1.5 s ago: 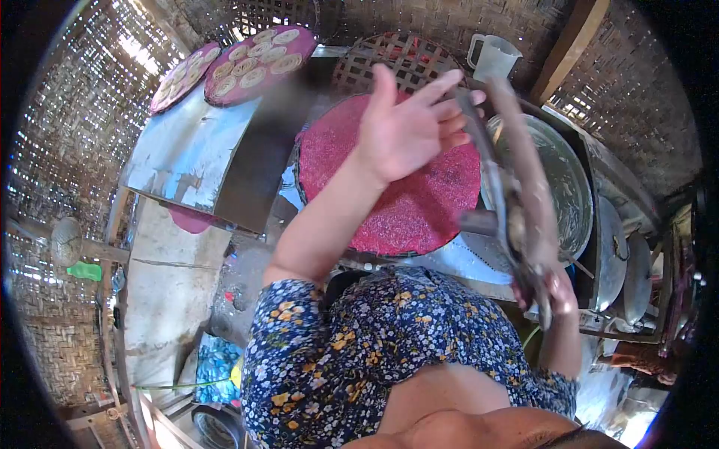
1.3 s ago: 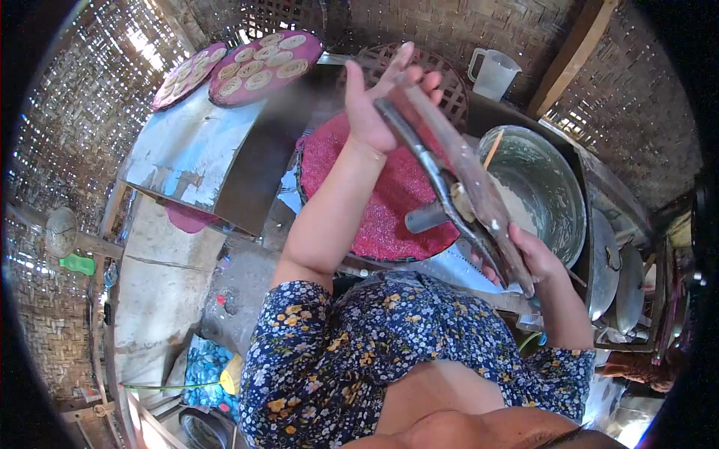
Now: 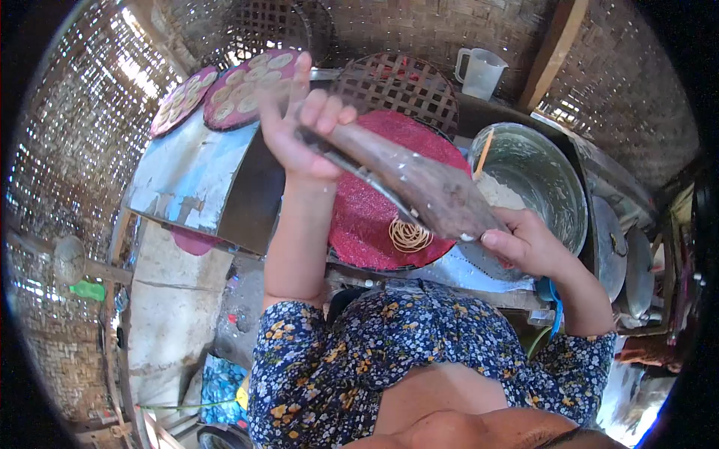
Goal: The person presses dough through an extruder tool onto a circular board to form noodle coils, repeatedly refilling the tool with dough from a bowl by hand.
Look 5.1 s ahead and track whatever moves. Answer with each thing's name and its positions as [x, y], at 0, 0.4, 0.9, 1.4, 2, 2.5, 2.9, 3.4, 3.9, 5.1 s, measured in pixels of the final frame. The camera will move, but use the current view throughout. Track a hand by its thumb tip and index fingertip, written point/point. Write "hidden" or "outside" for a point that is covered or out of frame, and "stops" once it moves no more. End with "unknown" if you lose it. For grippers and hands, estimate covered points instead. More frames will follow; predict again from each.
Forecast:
wooden press handle with white plunger: [425, 191] [459, 206] [466, 201] [497, 176] [493, 149] [583, 200] [611, 250] [624, 184] [518, 178] [479, 224]
metal extruder barrel with flat handles: [388, 199] [415, 201] [426, 185] [472, 165] [472, 166] [523, 198] [508, 189] [496, 177] [418, 117] [428, 166]
flat brown dough spatula: [573, 260] [573, 260] [573, 260] [573, 260] [573, 260] [573, 260] [573, 260] [573, 260] [568, 272] [560, 233]
left hand: [254, 93]/[302, 59] [318, 101]/[375, 80] [442, 187]/[445, 191] [418, 228]/[424, 201] [472, 182]/[469, 164] [509, 202]/[504, 192] [488, 199]/[488, 186] [510, 194]/[527, 167] [439, 134]/[450, 99] [453, 197]/[456, 172]
right hand: [484, 239]/[471, 223] [506, 260]/[502, 248] [510, 251]/[507, 245] [530, 227]/[523, 240] [526, 205]/[501, 226] [566, 215]/[595, 173] [622, 220]/[638, 188] [667, 217]/[674, 225] [554, 266]/[555, 260] [574, 248]/[574, 241]

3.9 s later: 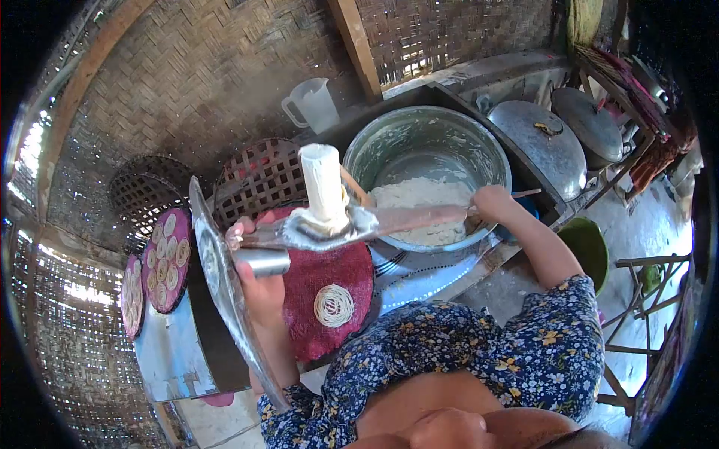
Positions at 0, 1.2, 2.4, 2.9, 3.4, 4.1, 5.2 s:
wooden press handle with white plunger: [331, 224] [347, 271] [368, 246] [380, 233] [377, 237] [343, 245] [303, 250]
metal extruder barrel with flat handles: [220, 267] [277, 265] [313, 204] [321, 202] [317, 199] [245, 226] [233, 217]
flat brown dough spatula: [503, 199] [455, 189] [404, 169] [401, 200] [393, 195] [439, 146] [381, 180]
left hand: [234, 271]/[238, 223] [310, 271]/[301, 250] [337, 216]/[329, 195] [338, 208]/[333, 188] [330, 190]/[334, 182] [296, 237]/[276, 202] [238, 225]/[260, 181]
right hand: [484, 209]/[481, 203] [472, 193]/[471, 185] [437, 173]/[432, 163] [412, 209]/[419, 197] [406, 205]/[415, 196] [458, 164]/[463, 160] [387, 194]/[396, 180]

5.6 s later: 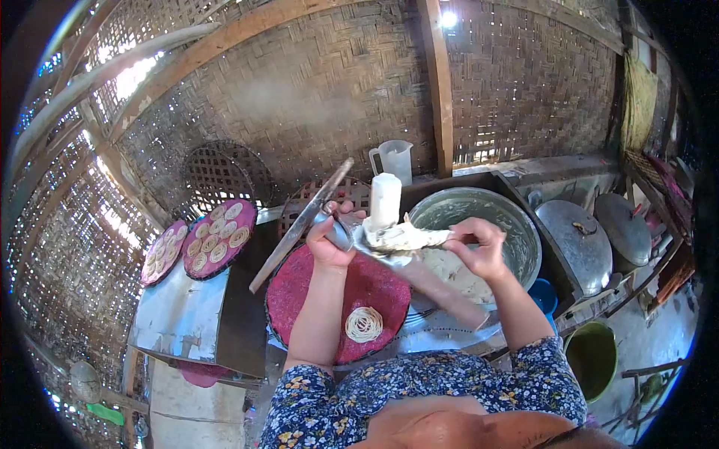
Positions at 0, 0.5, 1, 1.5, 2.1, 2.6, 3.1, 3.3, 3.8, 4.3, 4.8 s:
wooden press handle with white plunger: [385, 241] [407, 227] [363, 238] [402, 271] [321, 283] [321, 269] [296, 278] [303, 288] [264, 297] [256, 300] [324, 291]
metal extruder barrel with flat handles: [308, 219] [357, 233] [262, 226] [318, 302] [327, 306] [279, 309] [289, 313] [295, 314] [255, 317] [238, 313] [299, 306]
flat brown dough spatula: [440, 237] [476, 207] [509, 250] [501, 292] [501, 292] hidden hidden hidden hidden hidden hidden
left hand: [327, 223]/[332, 207] [353, 219]/[369, 205] [302, 230]/[293, 205] [337, 304]/[340, 258] [339, 326]/[333, 296] [247, 322]/[259, 249] [229, 272]/[223, 241] [218, 274]/[228, 262] [180, 283]/[187, 280] [167, 293]/[177, 291] [242, 257]/[270, 242]
right hand: [447, 244]/[456, 235] [484, 212]/[490, 207] [487, 251]/[491, 238] [435, 295]/[382, 257] [345, 346]/[316, 303] [367, 339]/[334, 325] [345, 294]/[343, 313] [352, 303]/[356, 306] [346, 323]/[347, 310] [348, 334]/[339, 306] [385, 327]/[375, 305]

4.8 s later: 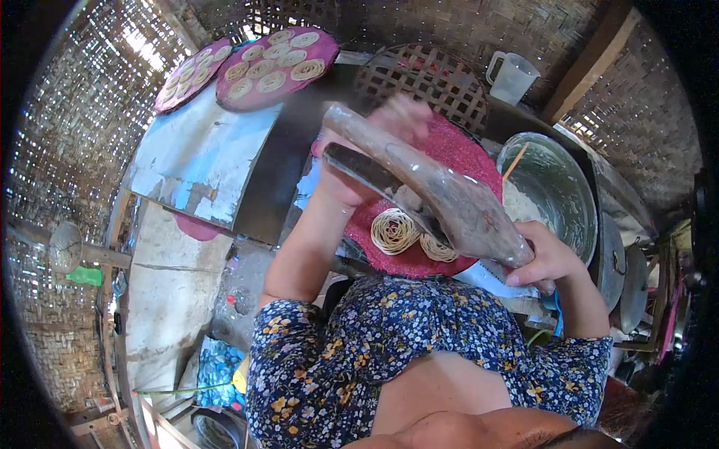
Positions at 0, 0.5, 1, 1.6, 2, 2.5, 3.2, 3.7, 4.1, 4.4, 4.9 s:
wooden press handle with white plunger: [444, 196] [448, 186] [446, 159] [359, 161] [344, 158] [344, 161] [388, 168] [409, 133] [430, 152] [453, 162] [457, 157]
metal extruder barrel with flat handles: [399, 200] [403, 173] [413, 178] [342, 191] [321, 183] [303, 175] [345, 169] [377, 136] [406, 176] [433, 180] [429, 172]
left hand: [351, 103]/[410, 102] [414, 193]/[415, 195] [286, 97]/[338, 87] [217, 126]/[251, 85] [174, 129]/[203, 73] [159, 135]/[188, 76] [369, 147]/[381, 149] [368, 171]/[362, 164] [293, 87]/[343, 74] [319, 75]/[365, 58] [300, 58]/[340, 33]
right hand: [512, 286]/[493, 243] [506, 268]/[490, 220] [500, 245]/[475, 211] [418, 189]/[420, 211] [419, 208]/[415, 194] [419, 218]/[406, 176] [452, 231]/[445, 199] [458, 200]/[454, 185] [494, 210]/[473, 220] [496, 186]/[491, 221] [502, 196]/[509, 217]

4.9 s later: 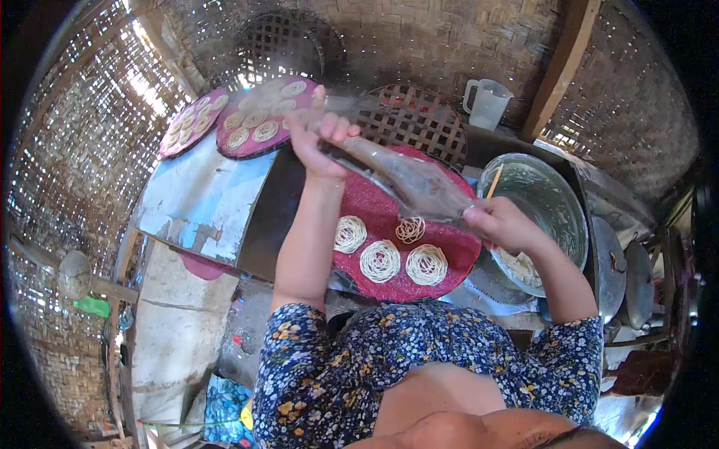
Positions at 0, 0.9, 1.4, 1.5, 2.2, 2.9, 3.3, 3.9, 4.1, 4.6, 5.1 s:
wooden press handle with white plunger: [421, 185] [447, 208] [452, 201] [459, 195] [497, 173] [522, 310] [589, 316] [587, 273] [605, 249] [546, 208] [490, 252]
metal extruder barrel with flat handles: [399, 201] [411, 204] [415, 193] [422, 185] [475, 172] [528, 264] [505, 261] [513, 265] [528, 243] [461, 209] [424, 249]
flat brown dough spatula: hidden hidden [557, 282] [557, 282] [557, 282] [557, 282] [557, 282] [557, 282] [557, 282] [542, 270] [572, 269]
left hand: [286, 113]/[317, 90] [312, 123]/[361, 99] [436, 195]/[442, 198] [437, 205]/[440, 210] [410, 178]/[416, 151] [510, 271]/[510, 264] [475, 267]/[477, 260] [490, 273]/[497, 265] [527, 262]/[532, 248] [494, 200]/[494, 181] [438, 262]/[436, 225]
right hand: [467, 213]/[479, 232] [492, 248]/[494, 245] [496, 246]/[499, 245] [499, 241]/[502, 242] [522, 228]/[518, 241] [520, 296]/[526, 293] [591, 289]/[618, 262] [617, 240]/[634, 235] [646, 256]/[649, 259] [537, 271]/[541, 269] [573, 276]/[573, 273]

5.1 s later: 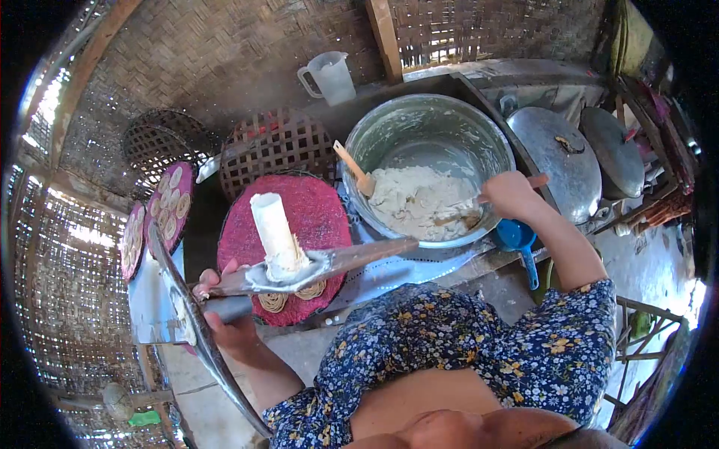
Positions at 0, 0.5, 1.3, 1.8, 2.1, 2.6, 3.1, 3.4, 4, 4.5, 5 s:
wooden press handle with white plunger: [292, 269] [309, 272] [376, 249] [384, 219] [357, 237] [374, 231] [366, 230] [394, 210] [385, 224] [325, 230] [319, 211]
metal extruder barrel with flat handles: [191, 314] [199, 297] [343, 209] [346, 196] [314, 191] [338, 195] [323, 182] [347, 164] [323, 158] [205, 213] [265, 252]
flat brown dough spatula: [485, 200] [468, 221] [414, 181] [421, 182] [404, 150] [395, 175] [409, 189] [401, 175] [386, 215] [463, 258] hidden
left hand: [208, 317]/[206, 286] [229, 307]/[220, 267] [356, 216]/[342, 190] [358, 203]/[342, 185] [335, 208]/[323, 178] [348, 197]/[331, 179] [336, 193]/[326, 174] [344, 173]/[339, 160] [329, 167]/[331, 161] [243, 222]/[235, 194] [296, 269]/[280, 210]
right hand: [496, 205]/[496, 199] [461, 230]/[463, 226] [461, 181]/[441, 157] [387, 210]/[380, 201] [440, 140]/[443, 121] [407, 176]/[407, 165] [440, 173]/[451, 157] [413, 171]/[424, 162] [406, 217]/[411, 204] [407, 231]/[353, 232] [316, 265]/[318, 143]

